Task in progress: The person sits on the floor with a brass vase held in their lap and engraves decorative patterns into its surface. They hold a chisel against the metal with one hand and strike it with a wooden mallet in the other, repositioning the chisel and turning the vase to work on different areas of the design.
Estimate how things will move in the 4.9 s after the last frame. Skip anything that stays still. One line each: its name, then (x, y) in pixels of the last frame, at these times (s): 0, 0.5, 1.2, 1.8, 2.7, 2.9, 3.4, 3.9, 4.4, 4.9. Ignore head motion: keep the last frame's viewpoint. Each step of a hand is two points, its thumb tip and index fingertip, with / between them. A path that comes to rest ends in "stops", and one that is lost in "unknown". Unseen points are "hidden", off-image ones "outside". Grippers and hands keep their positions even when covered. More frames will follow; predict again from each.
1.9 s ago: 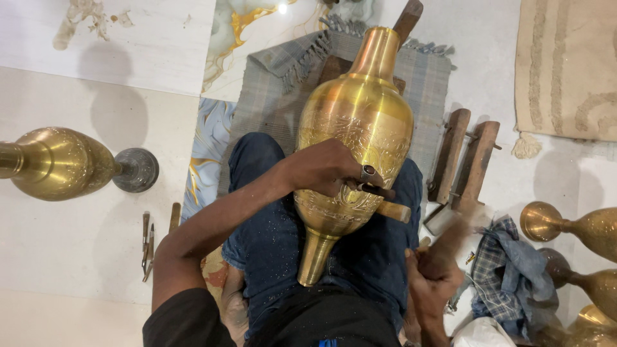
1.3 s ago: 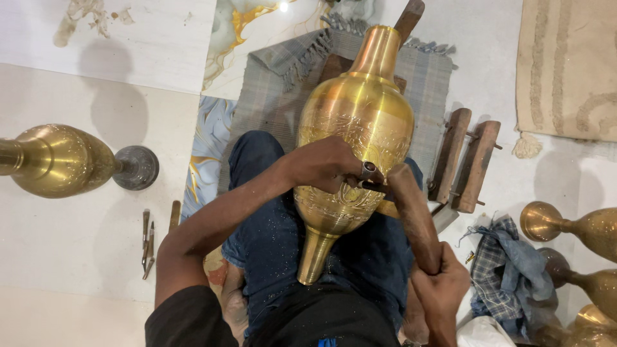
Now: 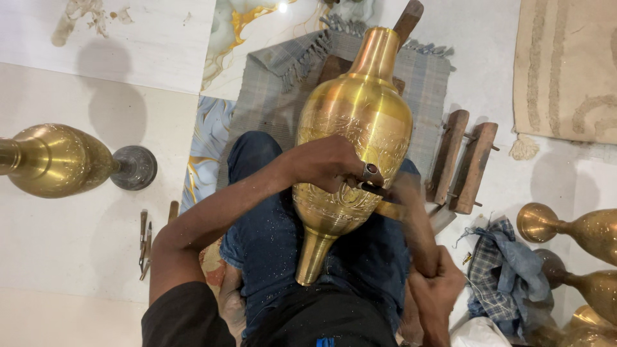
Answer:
wooden mallet stick: (416, 224) (425, 221) (418, 219) (473, 255) (446, 241) (438, 230) (461, 249) (471, 254) (416, 224) (414, 220)
left hand: (347, 184)/(385, 182) (350, 181)/(386, 182) (352, 182)/(387, 181) (352, 181)/(390, 185) (353, 182)/(368, 182) (348, 183)/(376, 183) (350, 181)/(386, 181) (352, 180)/(388, 185) (347, 181)/(384, 178) (344, 180)/(381, 177)

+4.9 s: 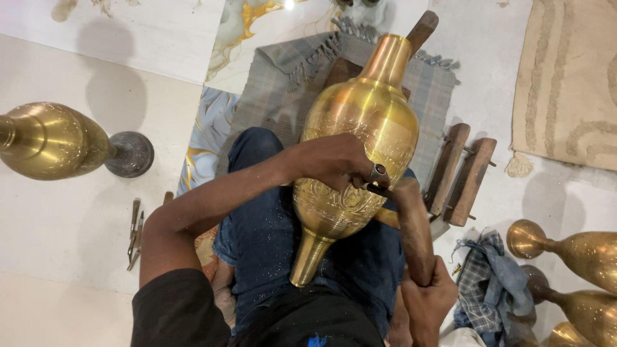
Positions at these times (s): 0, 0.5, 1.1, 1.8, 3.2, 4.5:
wooden mallet stick: (415, 229) (417, 224) (445, 250) (420, 224) (416, 233) (456, 246)
left hand: (351, 186)/(389, 185) (352, 183)/(391, 182) (349, 183)/(387, 182) (349, 176)/(388, 174) (353, 178)/(396, 174) (355, 181)/(396, 186)
right hand: (406, 264)/(416, 259) (406, 259)/(415, 257) (407, 260)/(416, 261) (413, 258)/(423, 256) (388, 261)/(397, 259) (410, 255)/(417, 251)

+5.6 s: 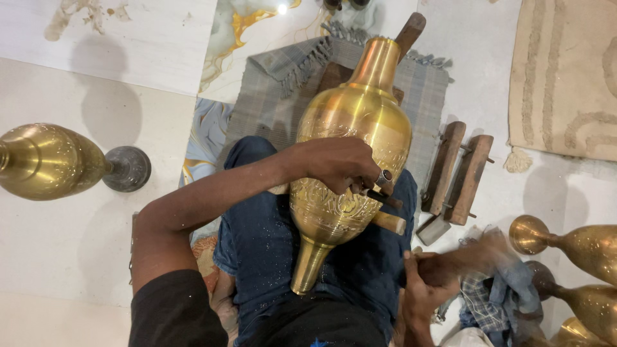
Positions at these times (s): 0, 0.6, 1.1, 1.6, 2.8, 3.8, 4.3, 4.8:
wooden mallet stick: (466, 259) (415, 235) (416, 236) (421, 233) (427, 247) (428, 250) (407, 235) (413, 233)
small dark engraving chisel: (383, 199) (382, 199) (383, 201) (382, 202) (381, 203) (395, 160) (384, 189) (384, 200)
left hand: (354, 188)/(392, 191) (357, 189)/(393, 192) (359, 190)/(391, 195) (359, 191)/(387, 196) (359, 190)/(386, 195) (372, 172)/(398, 158) (357, 180)/(374, 184) (358, 189)/(393, 194)
right hand: (407, 254)/(416, 254) (400, 257)/(407, 254) (398, 256)/(406, 254) (400, 255)/(409, 248) (404, 253)/(409, 258) (379, 259)/(386, 260) (376, 256)/(384, 253) (399, 249)/(406, 248)

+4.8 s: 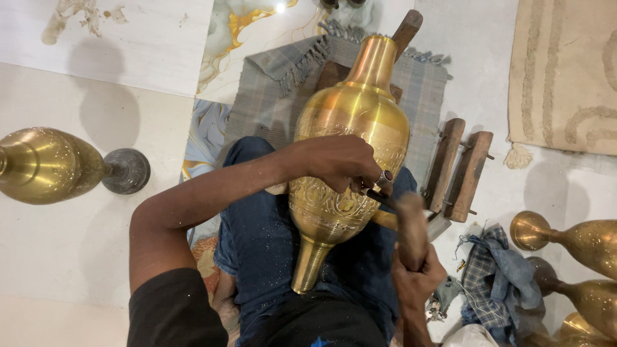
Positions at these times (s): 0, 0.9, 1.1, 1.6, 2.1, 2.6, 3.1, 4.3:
wooden mallet stick: (412, 230) (414, 229) (414, 225) (422, 224) (433, 226) (466, 240) (424, 222) (430, 211)
small dark engraving chisel: (381, 198) (383, 197) (384, 196) (387, 193) (388, 190) (388, 189) (388, 187) (389, 180)
left hand: (354, 187)/(390, 191) (357, 186)/(390, 190) (359, 187)/(380, 185) (360, 187)/(385, 184) (355, 187)/(397, 187) (358, 182)/(395, 182) (361, 182)/(399, 183) (359, 177)/(396, 170)
right hand: (397, 247)/(405, 246) (398, 250)/(409, 246) (399, 253)/(409, 243) (402, 253)/(410, 246) (411, 252)/(417, 248) (415, 250)/(420, 246) (415, 249)/(422, 247) (425, 240)/(433, 228)

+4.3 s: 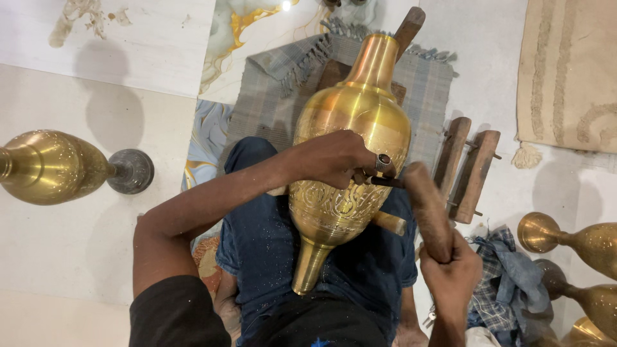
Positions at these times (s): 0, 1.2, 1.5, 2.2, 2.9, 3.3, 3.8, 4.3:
wooden mallet stick: (429, 212) (446, 207) (429, 212) (418, 218) (440, 140) (412, 130) (420, 103) (383, 128)
small dark engraving chisel: (385, 181) (387, 180) (388, 171) (374, 155) (375, 158) (373, 156) (371, 151) (365, 152)
left hand: (355, 178)/(392, 171) (356, 175)/(396, 169) (357, 169)/(386, 163) (344, 155)/(376, 145) (345, 161)/(377, 150) (344, 160)/(375, 148) (344, 156)/(367, 147) (342, 156)/(369, 144)
right hand: (423, 242)/(431, 230) (421, 238)/(431, 241) (423, 249)/(432, 242) (381, 263)/(396, 253) (436, 221)/(454, 209) (433, 215)/(447, 197) (431, 203)/(446, 189) (430, 195)/(441, 177)

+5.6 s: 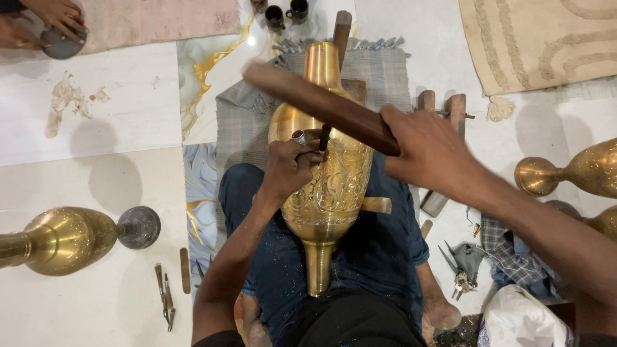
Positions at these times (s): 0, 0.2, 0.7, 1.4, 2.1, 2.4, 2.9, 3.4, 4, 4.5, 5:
wooden mallet stick: (324, 107) (320, 100) (312, 87) (312, 104) (304, 85) (311, 111) (306, 95) (297, 90) (293, 98) stops
small dark engraving chisel: (324, 138) (323, 138) (320, 136) (320, 136) (318, 133) (317, 137) (316, 131) (314, 130) (309, 129) stops
left hand: (307, 152)/(325, 137) (306, 152)/(324, 138) (306, 152)/(322, 137) (304, 150)/(321, 138) (305, 148)/(321, 135) (305, 148)/(319, 135) (304, 148)/(320, 136) (305, 145)/(319, 136) (302, 147)/(315, 132) (304, 144)/(317, 133) (303, 142)/(313, 125)
right hand: (390, 158)/(392, 136) (384, 155)/(388, 133) (377, 150)/(386, 127) (380, 151)/(378, 130) (377, 146)/(379, 123) (376, 147)/(377, 126) (377, 143)/(377, 120) (367, 139)/(370, 115) (368, 138)/(364, 114) (368, 139)/(365, 117) (362, 135)/(359, 111)

